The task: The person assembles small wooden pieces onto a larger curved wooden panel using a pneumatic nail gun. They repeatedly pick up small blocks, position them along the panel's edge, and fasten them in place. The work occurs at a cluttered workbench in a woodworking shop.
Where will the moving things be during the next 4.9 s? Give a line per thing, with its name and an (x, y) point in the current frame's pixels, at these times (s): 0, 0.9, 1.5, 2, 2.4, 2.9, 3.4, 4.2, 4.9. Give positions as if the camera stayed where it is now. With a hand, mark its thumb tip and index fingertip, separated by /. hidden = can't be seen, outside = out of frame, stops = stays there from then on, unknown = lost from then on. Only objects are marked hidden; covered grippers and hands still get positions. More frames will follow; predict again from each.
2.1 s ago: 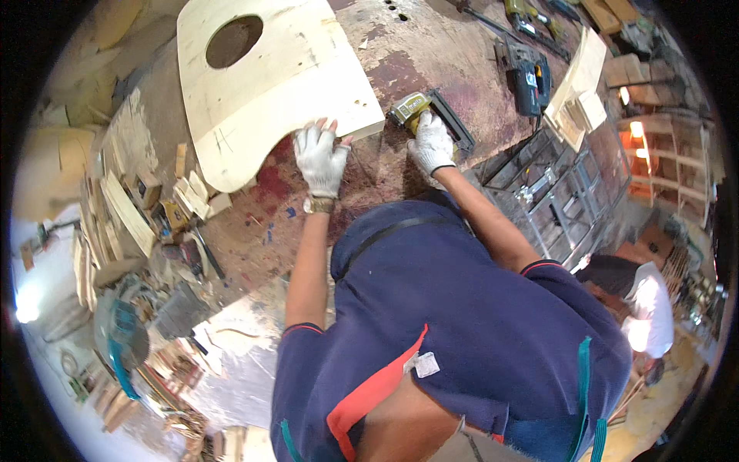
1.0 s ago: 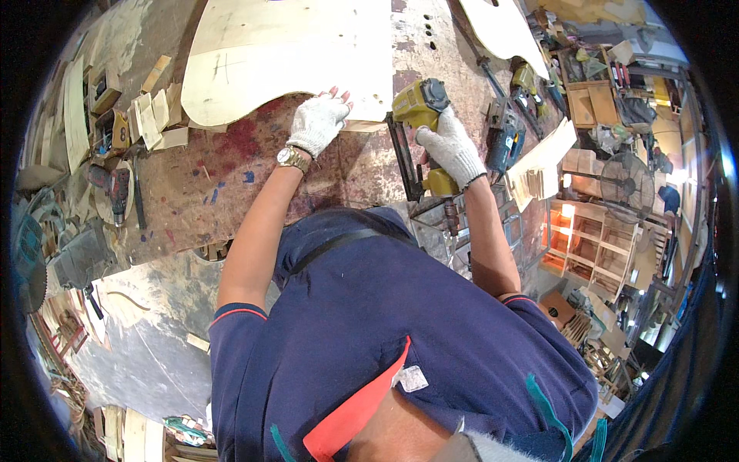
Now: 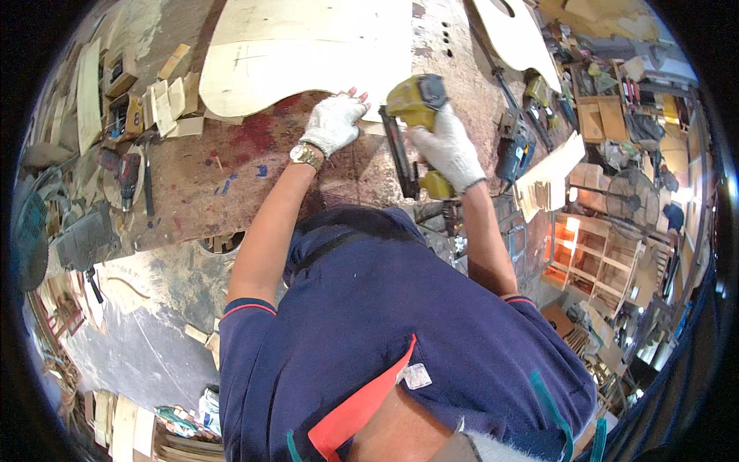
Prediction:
yellow pneumatic nail gun: (416, 127) (432, 150) (428, 179) stops
small wooden block: hidden (248, 124) (352, 158) (351, 161) (356, 175) (313, 167) (344, 118) (358, 113) (359, 117)
left hand: (353, 127)/(366, 106) (252, 125)/(221, 105) (341, 169)/(335, 160) (350, 178)/(346, 153) (352, 181)/(346, 175) (324, 190)/(305, 163) (343, 133)/(329, 107) (354, 128)/(344, 104) (355, 132)/(344, 107)
right hand: (415, 130)/(428, 113) (428, 154)/(443, 131) (347, 170)/(345, 152) (362, 160)/(361, 150) (375, 175)/(367, 167) (445, 120)/(446, 123) (395, 106)/(399, 111) (404, 108)/(401, 102) (404, 109)/(402, 101)

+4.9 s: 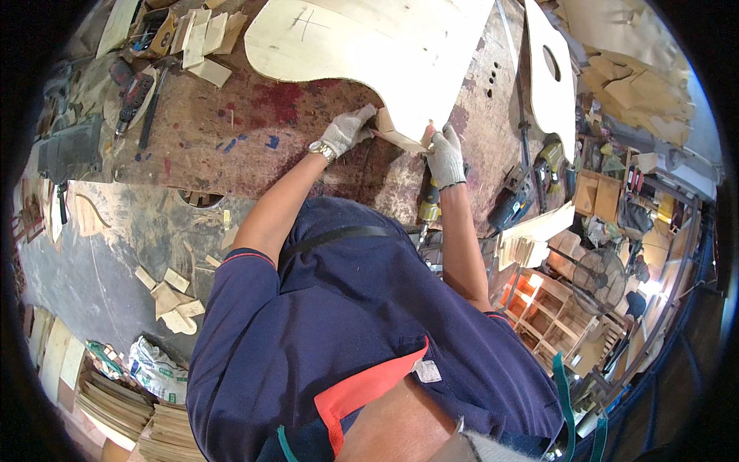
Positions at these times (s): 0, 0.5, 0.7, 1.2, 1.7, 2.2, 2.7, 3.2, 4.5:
yellow pneumatic nail gun: (430, 203) (430, 203) (430, 203) (430, 203) (430, 203) (445, 179) (468, 160) (431, 149) (454, 155)
right hand: (430, 129)/(430, 121) (430, 129)/(430, 123) (429, 129)/(430, 121) (429, 127)/(429, 122) (431, 128)/(433, 123) (427, 183)/(462, 172) (468, 165)/(478, 152) (430, 153)/(444, 136) (452, 154)/(461, 139)

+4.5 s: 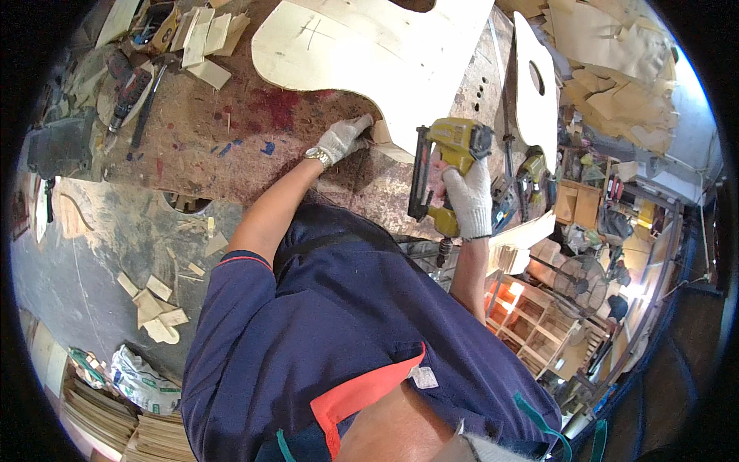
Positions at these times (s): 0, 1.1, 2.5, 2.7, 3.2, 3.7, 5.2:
yellow pneumatic nail gun: (448, 165) (433, 191) (431, 200) stops
large curved wooden panel with round hole: (379, 49) (410, 77) (411, 78) stops
small wooden block: (380, 132) (425, 146) stops
striped wooden block: hidden hidden hidden (234, 32) (330, 158) (299, 151) (335, 127)
left hand: (366, 142)/(369, 115) (346, 131)/(345, 145) (190, 38)/(169, 38) (236, 49)/(226, 42) (334, 184)/(326, 156) (314, 157)/(296, 143) (333, 143)/(325, 116)
right hand: (444, 164)/(452, 150) (423, 205)/(452, 185) (423, 204)/(440, 193) (405, 190)/(407, 185) (346, 176)/(355, 177) (367, 192)/(375, 179) (381, 137)/(372, 140)

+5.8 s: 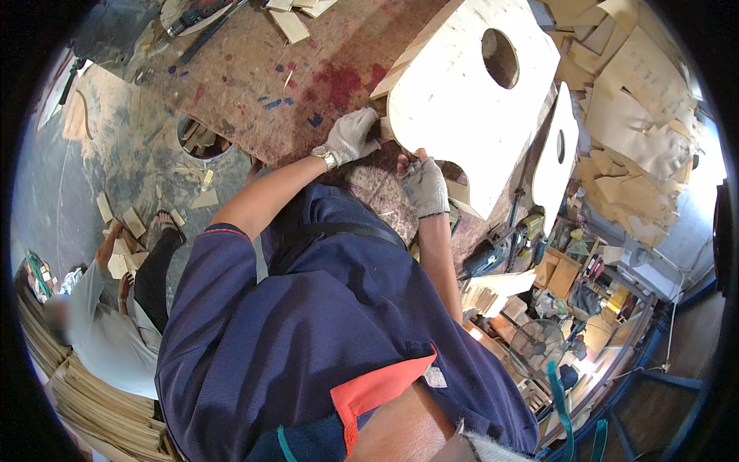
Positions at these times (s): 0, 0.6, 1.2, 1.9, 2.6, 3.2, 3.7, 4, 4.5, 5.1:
yellow pneumatic nail gun: (454, 219) (454, 219) (454, 219) (439, 225) (454, 183) (432, 204) (427, 218) stops
striped wooden block: (386, 128) (386, 129) (383, 128) (385, 127) (385, 129) (385, 129) (366, 128) (363, 127) (366, 129) (276, 30)
left hand: (377, 140)/(377, 116) (376, 140)/(377, 118) (375, 140)/(376, 116) (376, 139)/(375, 116) (378, 137)/(377, 117) (378, 139)/(377, 117) (371, 138)/(371, 115) (370, 137)/(368, 116) (369, 141)/(364, 117) (291, 27)/(259, 19)
right hand: (423, 149)/(414, 148) (423, 149)/(415, 147) (449, 217)/(455, 220) (426, 228)/(441, 228) (448, 189)/(454, 179) (425, 209)/(447, 192) (414, 220)/(429, 213) (404, 224)/(415, 219) stops

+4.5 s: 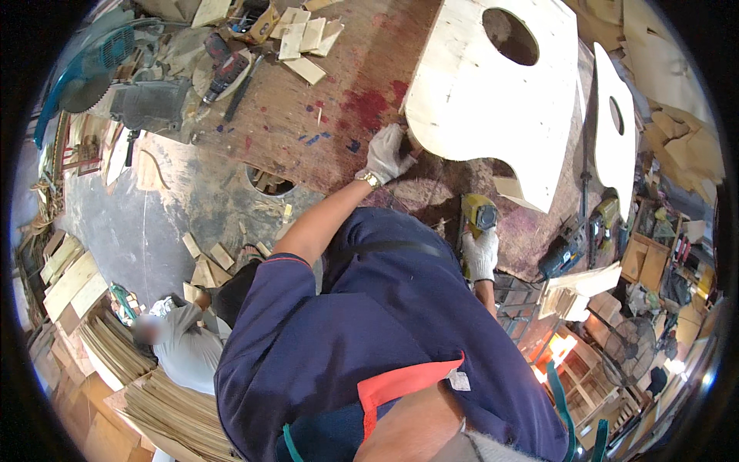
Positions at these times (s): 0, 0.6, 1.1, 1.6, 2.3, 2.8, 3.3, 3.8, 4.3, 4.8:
yellow pneumatic nail gun: (478, 222) (480, 220) (478, 220) (477, 224) (489, 227) (500, 213) stops
striped wooden block: (410, 143) (296, 76) (292, 82) stops
small wooden block: hidden hidden hidden outside (399, 135) (408, 133) (414, 136) stops
left hand: (414, 154)/(404, 132) (307, 70)/(276, 72) (310, 19)/(291, 17) outside (404, 147)/(398, 122) (404, 154)/(399, 123) (409, 149)/(406, 127) (413, 148)/(414, 126) stops
right hand: (467, 228)/(481, 221) (464, 228)/(476, 222) (463, 233)/(476, 227) (462, 238)/(473, 234) (489, 222)/(493, 219) (463, 149)/(448, 153) (461, 149)/(456, 151) stops

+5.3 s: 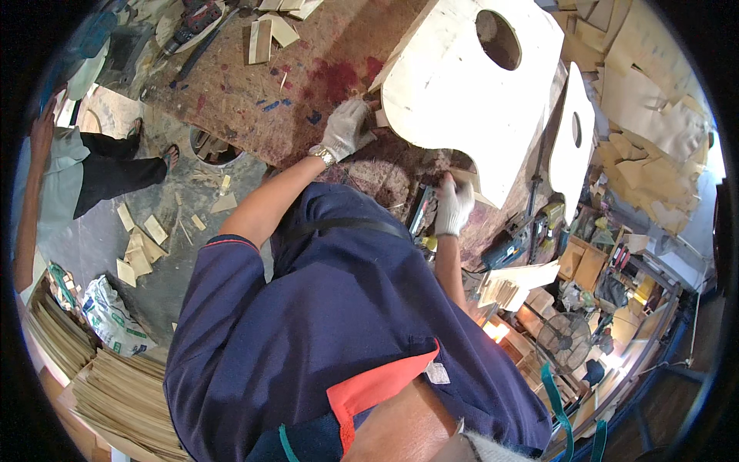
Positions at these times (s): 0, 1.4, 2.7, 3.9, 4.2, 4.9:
yellow pneumatic nail gun: (431, 214) (427, 149) (459, 175) (456, 211) (477, 225) (477, 225)
striped wooden block: (260, 42) (260, 42) (260, 42) (258, 35) (256, 31) (407, 112)
left hand: (372, 131)/(373, 108) (371, 130)/(373, 112) (370, 128)/(369, 108) (268, 43)/(243, 38) (270, 42)/(242, 38) (406, 126)/(399, 110)
right hand: (446, 178)/(453, 178) (426, 151)/(442, 133) (444, 177)/(459, 157) (428, 223)/(455, 198) (440, 217)/(468, 207) (442, 170)/(479, 168)

